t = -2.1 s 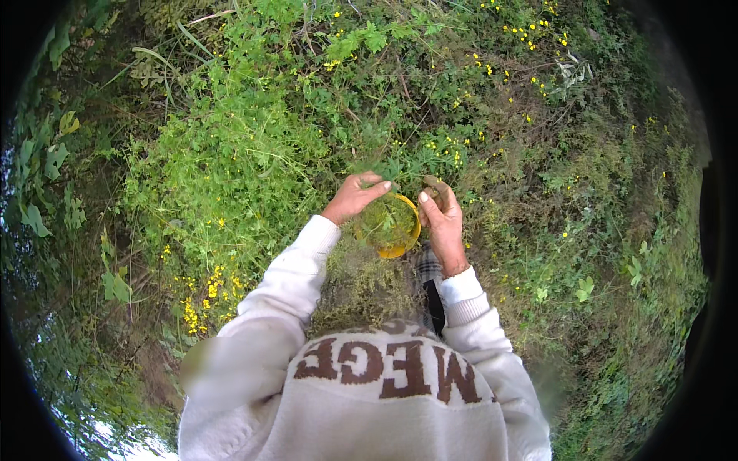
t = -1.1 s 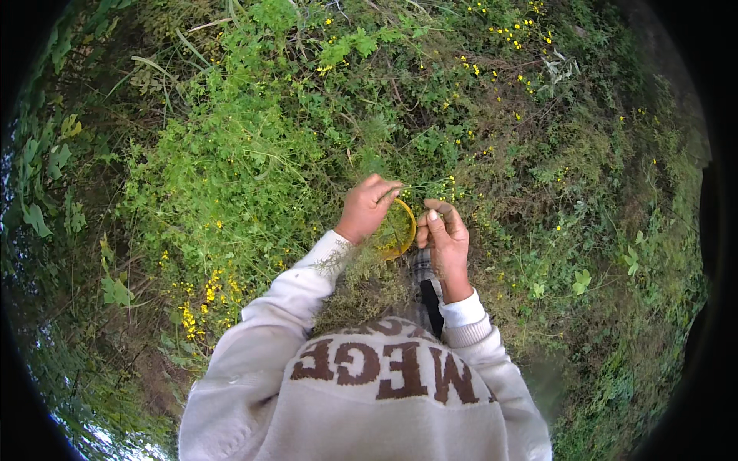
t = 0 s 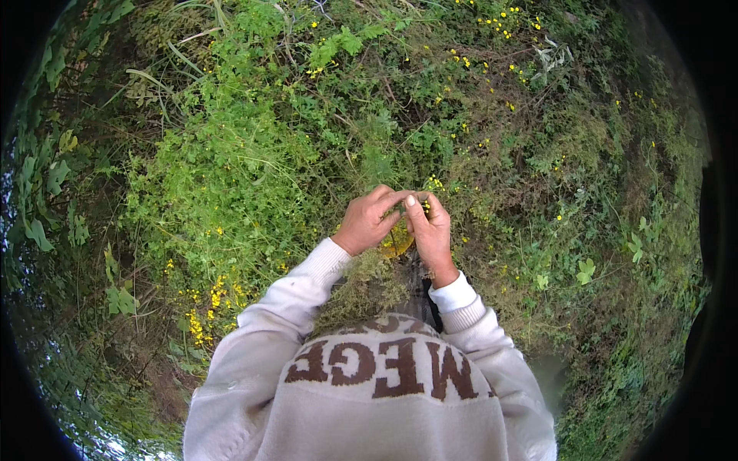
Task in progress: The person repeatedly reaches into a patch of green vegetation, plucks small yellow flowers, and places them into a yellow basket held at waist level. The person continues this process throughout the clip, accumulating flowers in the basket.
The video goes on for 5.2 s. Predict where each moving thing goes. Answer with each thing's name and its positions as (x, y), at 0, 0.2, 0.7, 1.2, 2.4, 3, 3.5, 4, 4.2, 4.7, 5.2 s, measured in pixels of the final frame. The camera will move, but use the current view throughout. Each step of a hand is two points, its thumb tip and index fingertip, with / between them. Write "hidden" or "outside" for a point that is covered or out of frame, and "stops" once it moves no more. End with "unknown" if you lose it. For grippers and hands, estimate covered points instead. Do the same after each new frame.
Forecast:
green sprig with yellow flowers: (417, 191) (412, 208) (400, 200) (398, 234) (351, 245) hidden hidden hidden hidden hidden hidden
branched stem with yellow buds: hidden hidden hidden hidden hidden hidden hidden hidden (398, 171) (430, 174) (507, 171)
left hand: (398, 207)/(403, 194) (400, 209)/(403, 201) (388, 205)/(391, 204) (382, 237)/(380, 231) (338, 242)/(327, 241) (345, 243)/(335, 239) (419, 208)/(408, 213) (430, 162)/(436, 167) (400, 161)/(405, 164) (442, 142)/(451, 148) (502, 145)/(514, 151)
right hand: (411, 199)/(407, 204) (423, 208)/(421, 227) (405, 210)/(406, 198) (398, 231)/(398, 232) (415, 256)/(419, 256) (418, 193)/(424, 188) (499, 218)/(491, 225) (433, 244)/(436, 236) (459, 226)/(461, 208) (507, 196)/(498, 187) (538, 219)/(535, 201)

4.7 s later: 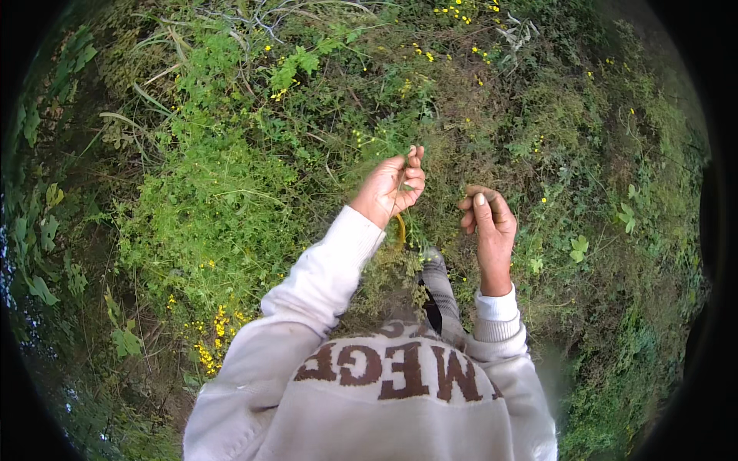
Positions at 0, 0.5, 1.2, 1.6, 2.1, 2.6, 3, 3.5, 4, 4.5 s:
branched stem with yellow buds: (401, 182) (480, 165) (464, 183) (481, 209) (454, 200) (429, 218) (453, 211) (451, 199) (450, 209) (438, 201)
left hand: (409, 148)/(419, 153) (471, 140)/(484, 144) (437, 174)/(447, 175) (437, 183)/(447, 190) (429, 176)/(427, 184) (414, 181)/(414, 192) (439, 198)/(441, 209) (424, 172)/(432, 176) (408, 175)/(417, 179) (407, 177)/(416, 183)
right hand: (479, 194)/(469, 185) (516, 210)/(511, 192) (507, 227)/(520, 193) (501, 233)/(510, 214) (526, 237)/(514, 239) (523, 241)/(516, 262) (466, 202)/(464, 211) (475, 230)/(467, 248) (458, 235)/(457, 241) (474, 234)/(468, 218)

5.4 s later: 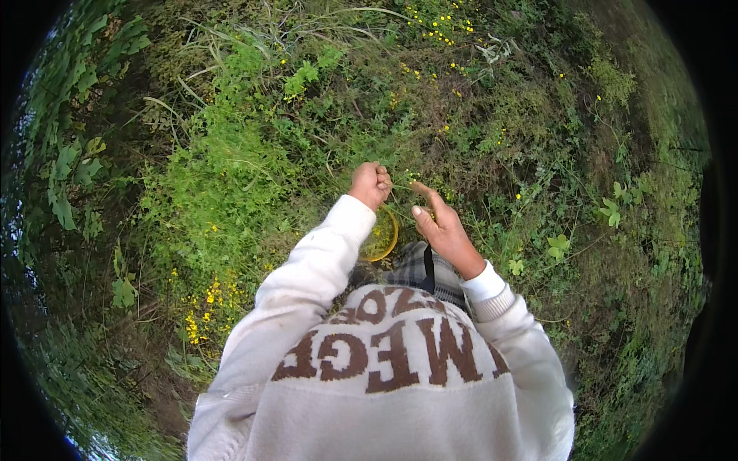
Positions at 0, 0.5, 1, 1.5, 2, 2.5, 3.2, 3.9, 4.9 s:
branched stem with yellow buds: (399, 186) (397, 197) (411, 174) (389, 178) (344, 164) (340, 162) hidden hidden hidden
thin stalk with yellow flower cluster: hidden hidden hidden hidden hidden hidden (537, 214) (468, 164) (445, 232)
left hand: (376, 163)/(377, 167) (370, 161)/(372, 168) (397, 158)/(411, 179) (383, 166)/(385, 180) (347, 154)/(347, 168) (346, 156)/(344, 169) (356, 150)/(357, 158) (436, 182)/(434, 187) (423, 242)/(401, 249)
right hand: (416, 205)/(414, 189) (436, 203)/(434, 212) (416, 168)/(412, 178) (395, 179)/(390, 201) (371, 224)/(375, 231) (441, 214)/(453, 210) (511, 216)/(501, 215) (473, 156)/(476, 135) (483, 189)/(491, 218)

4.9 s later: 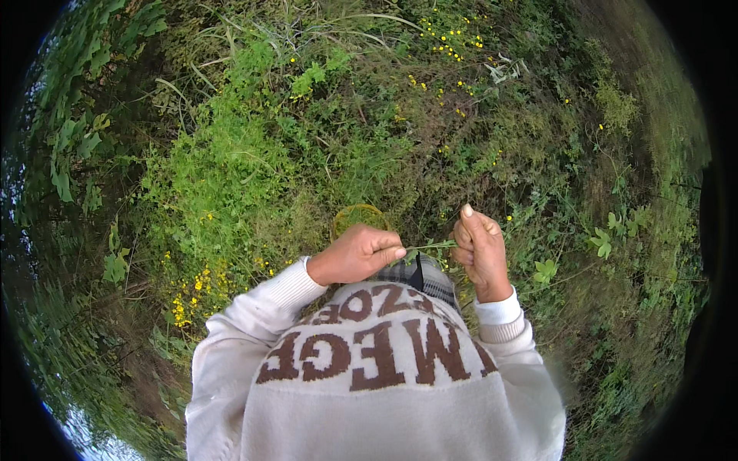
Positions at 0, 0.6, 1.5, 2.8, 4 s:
thin stalk with yellow flower cluster: (427, 245) (391, 213) hidden hidden hidden
left hand: (403, 253)/(382, 257) (377, 212)/(370, 227) (292, 157)/(285, 141) (508, 257)/(509, 253) (452, 176)/(457, 181)
right hand: (468, 208)/(473, 237) (397, 213)/(400, 206) (373, 249)/(375, 250) (481, 202)/(487, 209) (595, 232)/(587, 224)

